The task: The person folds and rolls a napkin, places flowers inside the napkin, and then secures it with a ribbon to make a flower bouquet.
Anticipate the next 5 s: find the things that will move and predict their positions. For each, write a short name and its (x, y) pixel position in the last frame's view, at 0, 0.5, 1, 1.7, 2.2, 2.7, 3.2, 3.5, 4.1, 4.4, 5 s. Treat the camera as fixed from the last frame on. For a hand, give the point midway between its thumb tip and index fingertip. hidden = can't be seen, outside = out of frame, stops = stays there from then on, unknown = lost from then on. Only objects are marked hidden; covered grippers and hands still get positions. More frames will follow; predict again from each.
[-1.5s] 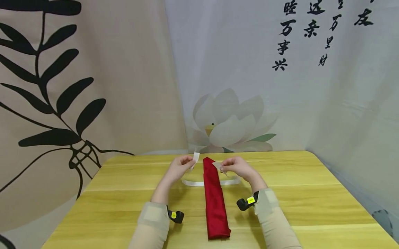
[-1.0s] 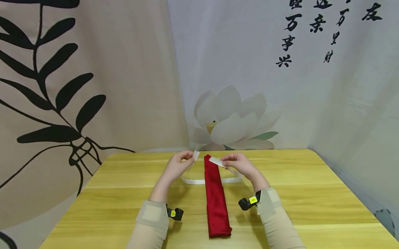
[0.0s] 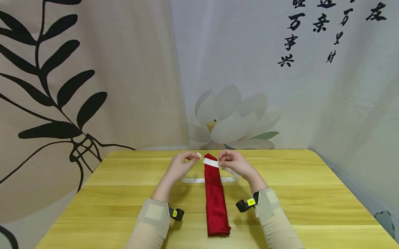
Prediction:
white ribbon: (203, 181) (203, 180) (203, 180) (211, 173) (214, 179) (217, 176) (213, 175) stops
left hand: (195, 159) (201, 164) (204, 166) (194, 166) (178, 165) (167, 162) (158, 164) (155, 170) (167, 171) (189, 166) (200, 176)
right hand: (215, 162) (210, 164) (208, 163) (217, 165) (229, 165) (241, 163) (253, 171) (259, 177) (253, 172) (232, 167) (214, 175)

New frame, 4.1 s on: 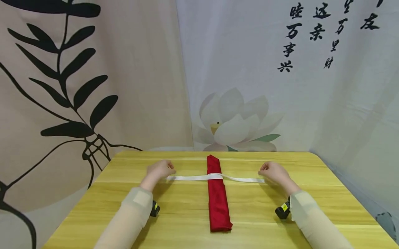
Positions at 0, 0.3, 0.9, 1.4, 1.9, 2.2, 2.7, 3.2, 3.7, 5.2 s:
left hand: (171, 170) (193, 166) (204, 175) (204, 180) (206, 178) (207, 175) stops
right hand: (255, 173) (234, 167) (217, 175) (219, 177) (220, 172) (219, 173) (220, 175) (212, 177) (216, 175) (212, 175)

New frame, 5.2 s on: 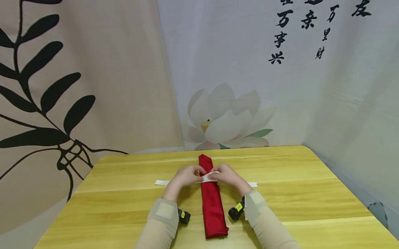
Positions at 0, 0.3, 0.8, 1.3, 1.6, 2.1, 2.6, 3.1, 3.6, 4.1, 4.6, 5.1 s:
right hand: (205, 177) (206, 175) (206, 176) (215, 171) (219, 169) (208, 177) (205, 178) (205, 178) (214, 175) (206, 178) (218, 174) (212, 178)

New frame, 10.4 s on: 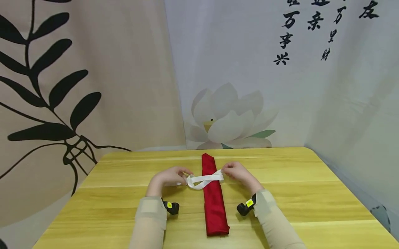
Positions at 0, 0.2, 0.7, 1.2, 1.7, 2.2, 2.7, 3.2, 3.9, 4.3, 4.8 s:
left hand: (186, 180) (183, 180) (180, 181) (178, 183) (175, 185) (175, 186) (172, 185) (172, 184) (172, 184) (175, 183) (177, 183)
right hand: (218, 171) (219, 171) (222, 170) (228, 173) (232, 176) (243, 177) (249, 176) (252, 175) (255, 174) (254, 173) (251, 175)

